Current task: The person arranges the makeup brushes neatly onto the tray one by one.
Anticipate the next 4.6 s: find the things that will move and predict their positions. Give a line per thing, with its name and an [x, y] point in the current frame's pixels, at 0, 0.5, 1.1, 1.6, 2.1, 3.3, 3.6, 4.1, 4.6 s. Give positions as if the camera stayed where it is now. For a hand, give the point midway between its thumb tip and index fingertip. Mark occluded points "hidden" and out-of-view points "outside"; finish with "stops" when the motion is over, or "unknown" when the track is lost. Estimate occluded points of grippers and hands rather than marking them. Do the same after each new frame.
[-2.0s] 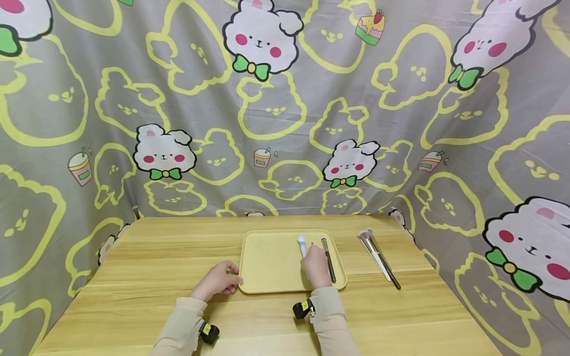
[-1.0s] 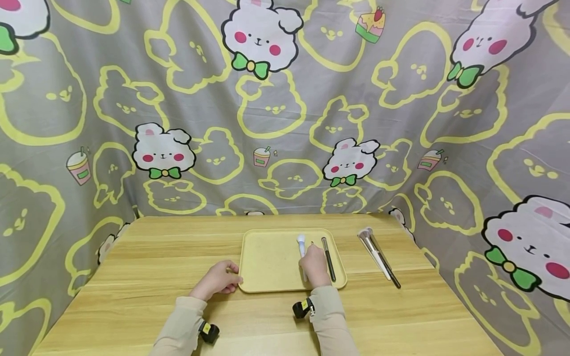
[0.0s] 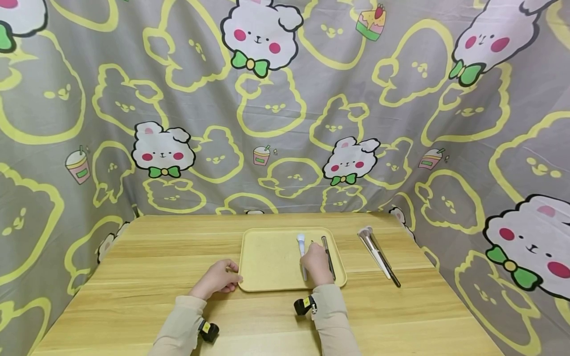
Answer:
right hand: [307, 262] [306, 264] [306, 263] [309, 261] [313, 257] [363, 245] [372, 249] [379, 255] [373, 256]

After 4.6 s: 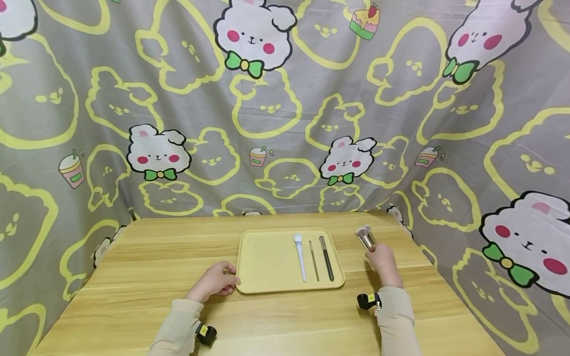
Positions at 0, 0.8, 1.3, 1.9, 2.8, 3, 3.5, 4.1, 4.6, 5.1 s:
thin pale pink makeup brush: [368, 253] [367, 254] [365, 255] [360, 257] [361, 259] [361, 260] [359, 256] [354, 247] [340, 243] [322, 239]
right hand: [370, 256] [368, 258] [369, 261] [371, 264] [368, 267] [369, 269] [366, 265] [357, 253] [345, 250] [323, 245]

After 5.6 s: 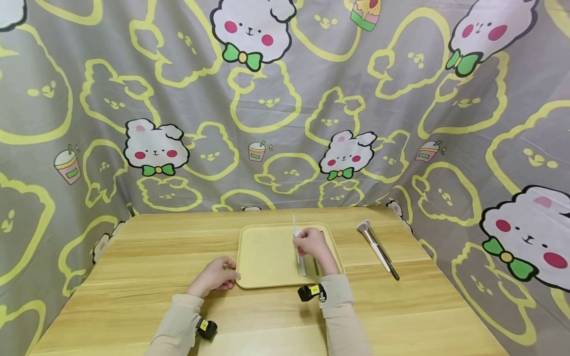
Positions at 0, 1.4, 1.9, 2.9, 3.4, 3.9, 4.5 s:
thin pale pink makeup brush: [296, 237] [287, 247] [286, 251] stops
right hand: [297, 244] [287, 257] stops

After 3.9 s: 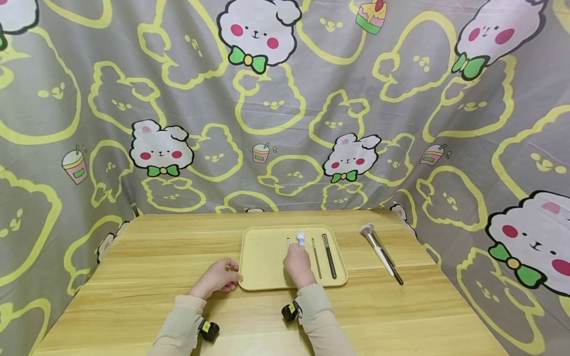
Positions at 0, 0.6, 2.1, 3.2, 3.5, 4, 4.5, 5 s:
right hand: [289, 261] [289, 260] [304, 247] [342, 239] [354, 240] [374, 245] [378, 249] [380, 253]

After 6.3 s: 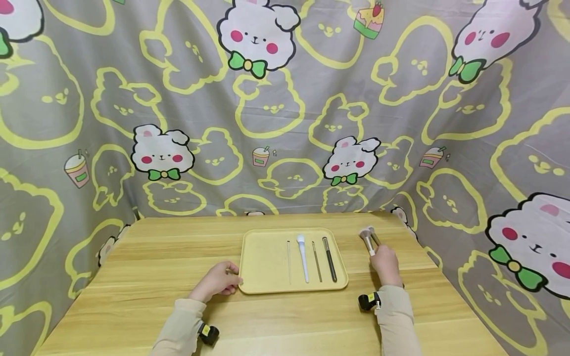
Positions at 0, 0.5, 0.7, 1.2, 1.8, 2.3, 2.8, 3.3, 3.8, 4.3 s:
large white-handled powder brush: [374, 255] [373, 255] [373, 255] [372, 254] [370, 249] [367, 245] [358, 241] [338, 239] [318, 239] [298, 241]
right hand: [378, 261] [377, 263] [376, 263] [375, 262] [372, 256] [369, 252] [361, 248] [339, 245] [318, 245] [298, 248]

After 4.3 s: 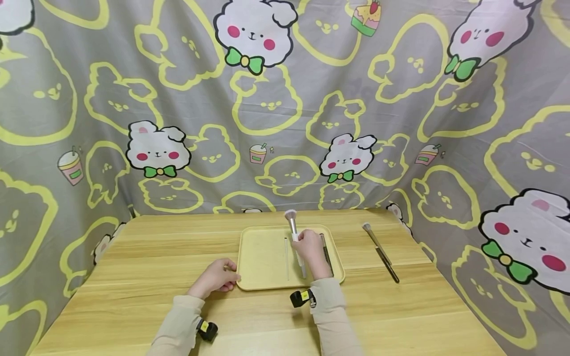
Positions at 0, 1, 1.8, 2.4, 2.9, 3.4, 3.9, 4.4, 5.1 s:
large white-handled powder brush: [296, 238] [276, 252] stops
right hand: [296, 245] [275, 258] [273, 260] [274, 262] [274, 262] [274, 260] [277, 254] [286, 242] [310, 238]

